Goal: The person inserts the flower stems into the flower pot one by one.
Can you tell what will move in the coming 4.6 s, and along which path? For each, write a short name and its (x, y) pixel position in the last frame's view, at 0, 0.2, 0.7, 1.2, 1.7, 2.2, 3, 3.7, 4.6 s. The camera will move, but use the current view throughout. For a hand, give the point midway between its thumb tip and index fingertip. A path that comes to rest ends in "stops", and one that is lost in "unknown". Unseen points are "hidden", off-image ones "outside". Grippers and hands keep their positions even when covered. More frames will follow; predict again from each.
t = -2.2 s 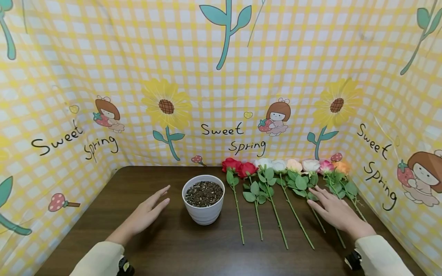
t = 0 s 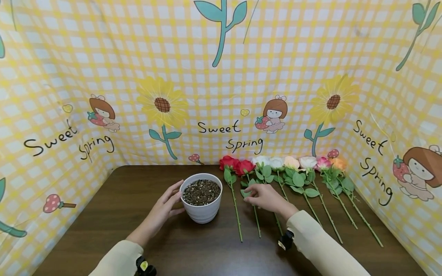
red rose: (231, 186) (231, 186) (231, 186) (230, 187) (230, 185) (231, 183) (236, 153) (230, 138) (212, 119)
right hand: (236, 195) (231, 197) (226, 203) (226, 210) (228, 208) (229, 205) (230, 184) (224, 170) (203, 153)

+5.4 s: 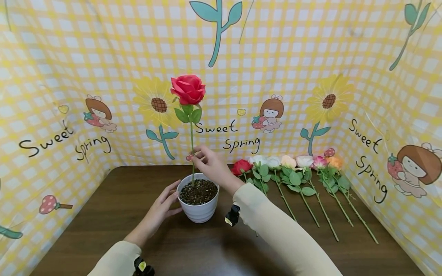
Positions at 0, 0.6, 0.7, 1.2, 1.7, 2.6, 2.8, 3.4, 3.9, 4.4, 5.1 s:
red rose: (191, 126) (186, 132) (185, 133) (185, 137) (181, 138) (183, 142) (182, 142) (184, 141) (179, 141) (176, 142) (185, 140)
right hand: (185, 156) (182, 160) (181, 161) (182, 164) (179, 165) (179, 170) (178, 170) (180, 171) (179, 171) (179, 173) (183, 174)

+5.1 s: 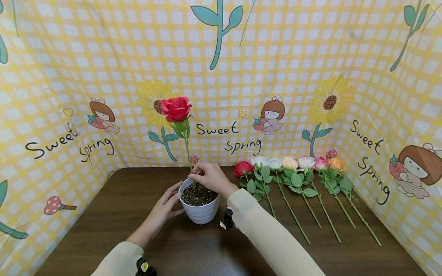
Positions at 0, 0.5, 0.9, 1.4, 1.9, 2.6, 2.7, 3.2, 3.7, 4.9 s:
red rose: (186, 142) (184, 140) (182, 140) (180, 140) (180, 142) (182, 141) (184, 140) (176, 143) stops
right hand: (184, 175) (183, 173) (182, 173) (182, 172) (183, 175) (183, 176) (183, 175) (183, 175) (192, 171) (238, 196)

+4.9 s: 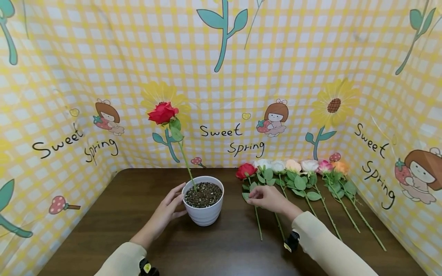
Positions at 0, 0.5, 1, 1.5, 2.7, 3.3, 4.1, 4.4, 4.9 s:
red rose: (252, 186) (253, 192) (252, 192) (250, 191) (245, 152) (227, 134) (209, 136) (207, 141) (204, 144)
right hand: (240, 198) (248, 208) (246, 209) (246, 207) (238, 173) (220, 159) (201, 157) (198, 160) (195, 164)

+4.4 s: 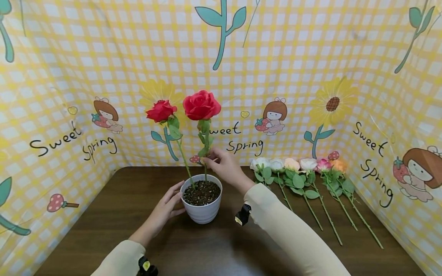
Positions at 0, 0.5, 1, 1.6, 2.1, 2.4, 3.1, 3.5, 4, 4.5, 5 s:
red rose: (205, 138) (202, 142) (202, 146) (201, 149) (208, 149) (204, 150) (200, 149) stops
right hand: (197, 158) (194, 162) (194, 167) (193, 171) (194, 171) (194, 173) (194, 175) (194, 175) (192, 174) (195, 173) (207, 171)

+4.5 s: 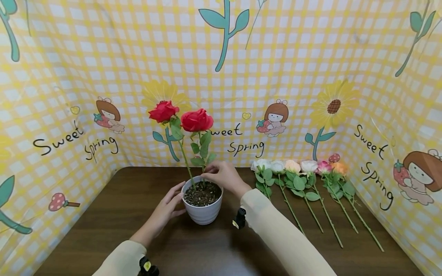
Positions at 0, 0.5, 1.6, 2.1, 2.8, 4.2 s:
white rose: (267, 190) (267, 190) (267, 190) (268, 192) (266, 191) (264, 153)
right hand: (196, 173) (208, 172) (256, 197) (263, 208) (263, 209) (254, 179)

